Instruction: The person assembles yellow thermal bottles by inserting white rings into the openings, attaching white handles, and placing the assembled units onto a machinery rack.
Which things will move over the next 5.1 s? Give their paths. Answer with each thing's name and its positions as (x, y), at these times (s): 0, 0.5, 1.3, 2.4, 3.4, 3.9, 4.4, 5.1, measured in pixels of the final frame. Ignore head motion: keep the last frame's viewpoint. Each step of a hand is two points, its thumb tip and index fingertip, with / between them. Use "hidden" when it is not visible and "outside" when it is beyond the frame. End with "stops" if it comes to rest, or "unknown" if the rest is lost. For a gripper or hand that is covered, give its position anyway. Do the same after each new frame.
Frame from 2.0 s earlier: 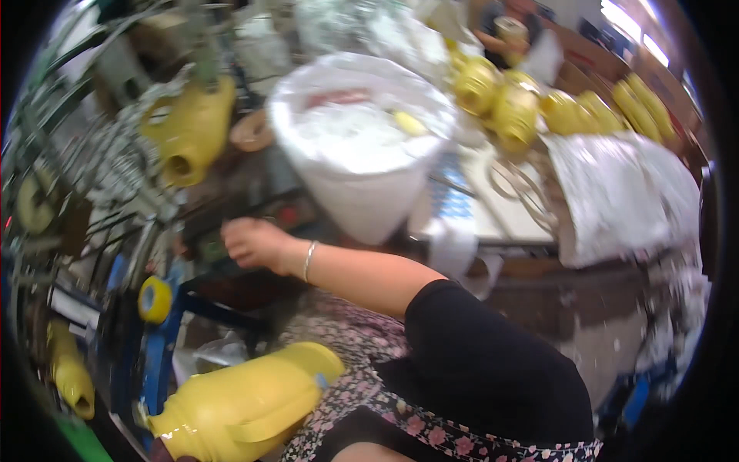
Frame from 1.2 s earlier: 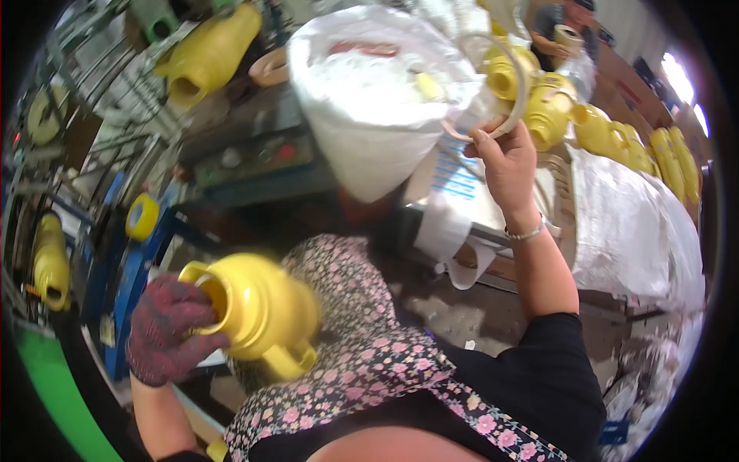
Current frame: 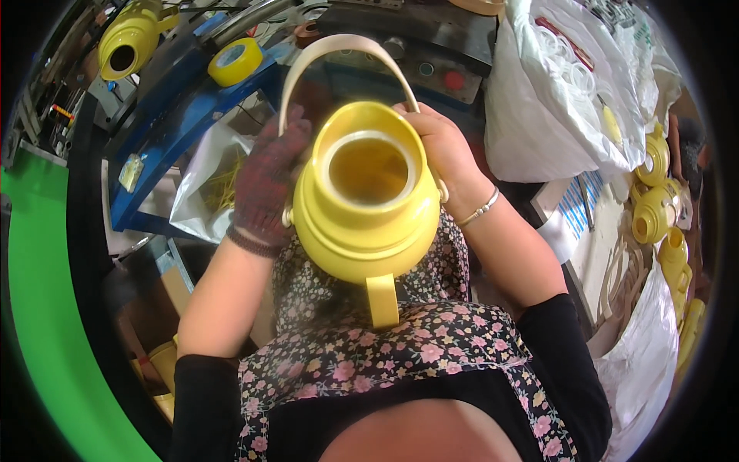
yellow thermos shell: (367, 202) (375, 199) (701, 209) hidden (690, 178) stops
yellow thermos shell: hidden hidden hidden hidden (177, 185) (247, 292) (197, 150) (423, 235)
cream curved handle: (346, 43) (368, 40) hidden hidden hidden hidden hidden hidden
left hand: (309, 145)/(309, 120) (297, 136)/(314, 115) (277, 192)/(273, 171) (233, 359)/(226, 350) (111, 253)/(113, 224) (211, 292)/(204, 247) (158, 192)/(152, 176) (337, 336)/(344, 209)
right hand: (397, 110)/(392, 113) (420, 159)/(432, 77) (676, 246)/(669, 233) (483, 163)/(477, 161) (325, 214)/(302, 122) (279, 327)/(291, 296) (548, 60)/(550, 54) (525, 94)/(531, 98)

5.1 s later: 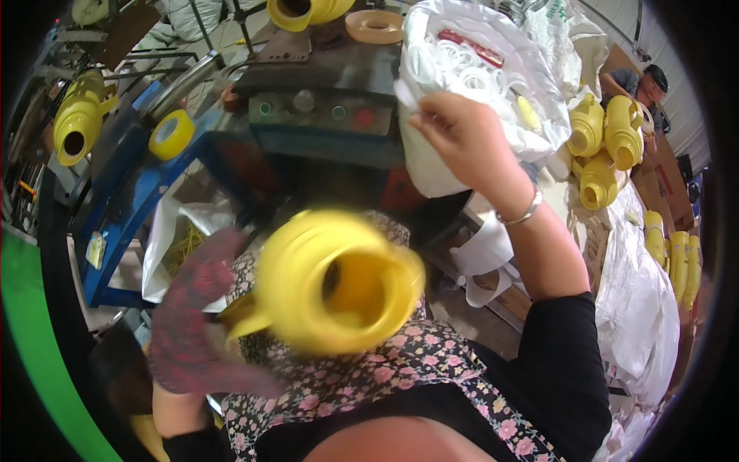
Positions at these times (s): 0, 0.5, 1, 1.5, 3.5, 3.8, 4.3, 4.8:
yellow thermos shell: (81, 118) (81, 118) (81, 118) (81, 118) (81, 118) (81, 118) (61, 128) (80, 310)
yellow thermos shell: (335, 283) (350, 313) (311, 307) (340, 308) (331, 205) (254, 241) (220, 165) (85, 155)
white plastic ring: (406, 97) (363, 135) (322, 291) hidden hidden hidden hidden hidden
small blue and white sticker: hidden hidden hidden hidden (362, 211) (212, 196) hidden hidden
left hand: (287, 383)/(257, 279) (368, 364)/(377, 323) (319, 364)/(309, 294) (359, 359)/(368, 292) (393, 308)/(402, 295) (287, 254)/(304, 236) (83, 169)/(72, 156) (96, 397)/(90, 389)
right hand: (421, 114)/(431, 115) (408, 143)/(387, 148) (383, 296)/(365, 283) (406, 346)/(407, 331) (367, 213)/(366, 126) (366, 224)/(369, 145) (364, 197)/(339, 176) (117, 135)/(121, 136)

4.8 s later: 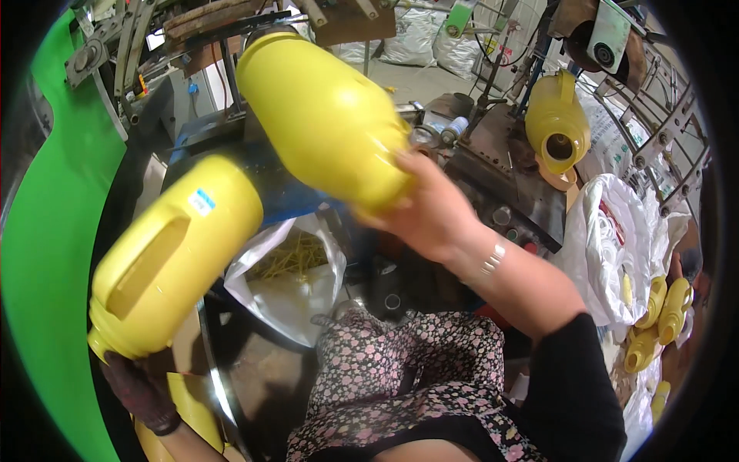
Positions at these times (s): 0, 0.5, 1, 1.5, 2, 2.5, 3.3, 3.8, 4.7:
yellow thermos shell: (557, 121) (557, 121) (557, 121) (557, 121) (452, 206) (423, 371) (375, 328) (567, 383) (493, 345)
yellow thermos shell: (173, 256) (222, 300) (468, 374) (539, 325) (594, 287) (575, 128) (563, 147) stops
yellow thermos shell: (326, 121) (333, 102) (339, 86) stops
cream curved handle: hidden hidden hidden hidden hidden hidden (606, 415) (627, 361) (526, 224)
left hand: (123, 351)/(114, 331) (156, 372)/(158, 360) (336, 337)/(364, 266) (559, 211)/(555, 187) (356, 271)/(341, 219) (305, 408)/(297, 373) (271, 308)/(287, 279) (537, 372)/(592, 330) (466, 287)/(465, 286)
right hand: (402, 149)/(377, 142) (315, 66)/(295, 76) (411, 374)/(465, 289) (563, 414)/(551, 385) (604, 378)/(585, 359) (574, 157)/(549, 138) (584, 433)/(586, 431) (646, 332)/(644, 318) (524, 293)/(520, 299)

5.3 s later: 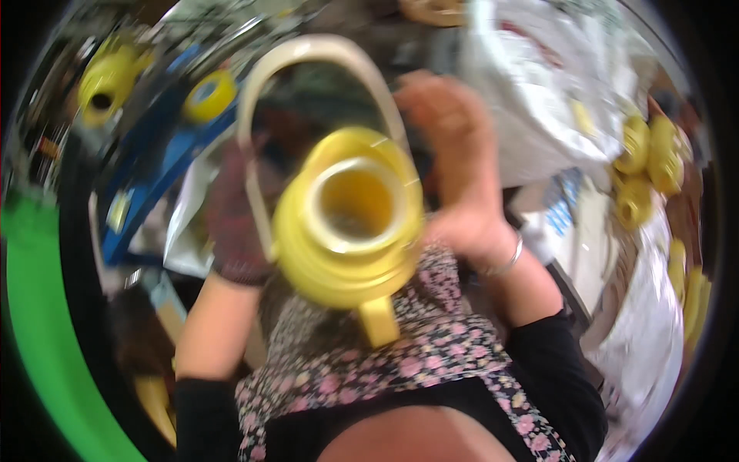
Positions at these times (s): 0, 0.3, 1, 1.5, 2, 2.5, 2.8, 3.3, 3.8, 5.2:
yellow thermos shell: (349, 222) (498, 222) (663, 231) stops
yellow thermos shell: hidden hidden (197, 365) (197, 365) (197, 365) (210, 381) (176, 363) (277, 230) (297, 160) (143, 197)
cream curved handle: (318, 47) (445, 164) hidden hidden hidden hidden hidden hidden hidden hidden
white plastic ring: hidden hidden (332, 203) (332, 203) (337, 211) (363, 163) (410, 154) hidden hidden hidden
left hand: (229, 163)/(257, 140) (301, 180)/(292, 157) (303, 259)/(293, 237) (250, 265)/(248, 253) (246, 271)/(240, 265) (197, 353)/(197, 357) (184, 357)/(181, 368) (256, 280)/(261, 260) (216, 254)/(217, 222) (120, 268)/(100, 251)
right hand: (405, 204)/(415, 87) (557, 180)/(556, 139) (572, 185)/(562, 174) (350, 212)/(353, 211) (347, 238)/(345, 227) (393, 170)/(390, 167) (431, 198)/(430, 182) (401, 252)/(391, 184) (412, 271)/(412, 237) (530, 100)/(525, 87)

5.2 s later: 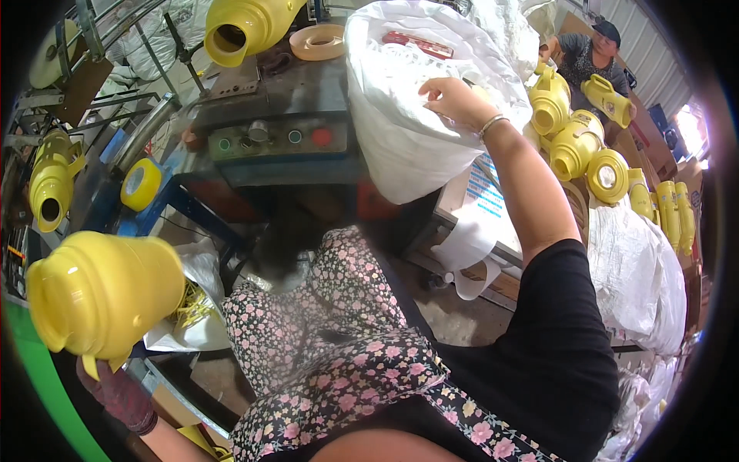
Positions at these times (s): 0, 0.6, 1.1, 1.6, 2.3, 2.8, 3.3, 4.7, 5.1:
yellow thermos shell: (54, 179) (54, 179) (54, 179) (54, 179) (54, 179) (54, 179) (54, 179) (53, 273) (131, 363)
yellow thermos shell: (106, 295) (272, 347) (252, 335) (249, 362) (278, 389) (299, 320) (332, 226) (168, 155) (41, 195)
white plastic ring: hidden (274, 245) (290, 302) (302, 336) (251, 341) (231, 341) hidden hidden hidden
left hand: (106, 360)/(85, 348) (316, 396)/(273, 325) (297, 370)/(283, 326) (292, 373)/(274, 336) (318, 391)/(318, 321) (236, 321)/(224, 280) (350, 302)/(361, 293) (82, 336)/(61, 322) (138, 446)/(136, 438)
right hand: (431, 104)/(425, 93) (316, 258)/(305, 235) (357, 302)/(327, 298) (375, 368)/(332, 356) (331, 370)/(332, 355) (489, 163)/(486, 148) (477, 200)/(474, 195) (247, 135)/(237, 138) (50, 184)/(61, 184)

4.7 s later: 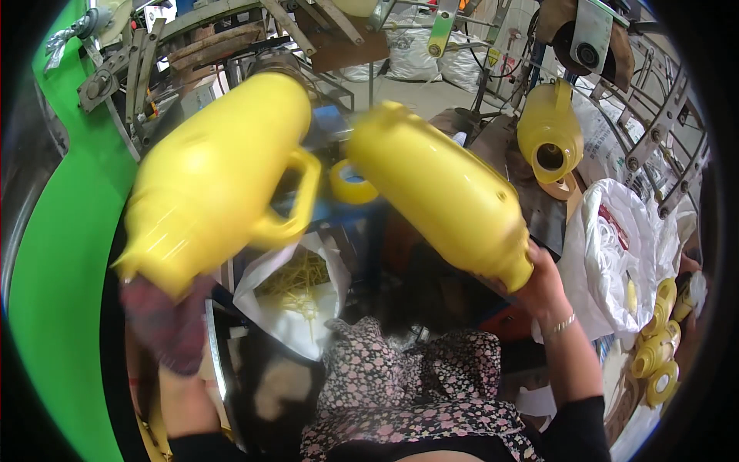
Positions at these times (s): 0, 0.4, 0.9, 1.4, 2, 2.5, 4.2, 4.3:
yellow thermos shell: (550, 129) (550, 129) (550, 129) (551, 120) (410, 347) (382, 367) (513, 377) (507, 376)
yellow thermos shell: (217, 182) (222, 322) (273, 295) (533, 355) (567, 235) (526, 118) hidden hidden
yellow thermos shell: (439, 196) (256, 98) (291, 121) stops
small blue and white sticker: hidden (271, 285) (386, 325) (486, 346) hidden hidden hidden hidden
left hand: (203, 271)/(189, 238) (149, 385)/(148, 373) (244, 351)/(244, 329) (536, 177)/(525, 158) (260, 369)/(275, 338) (265, 374)/(255, 341) (484, 396)/(480, 366) (486, 369)/(479, 341)
right hand: (532, 245)/(501, 229) (268, 98)/(270, 108) (283, 371)/(193, 296) (573, 410)/(564, 393) (589, 325)/(568, 306) (535, 162)/(508, 161) (499, 289)/(496, 280) (503, 291)/(499, 281)

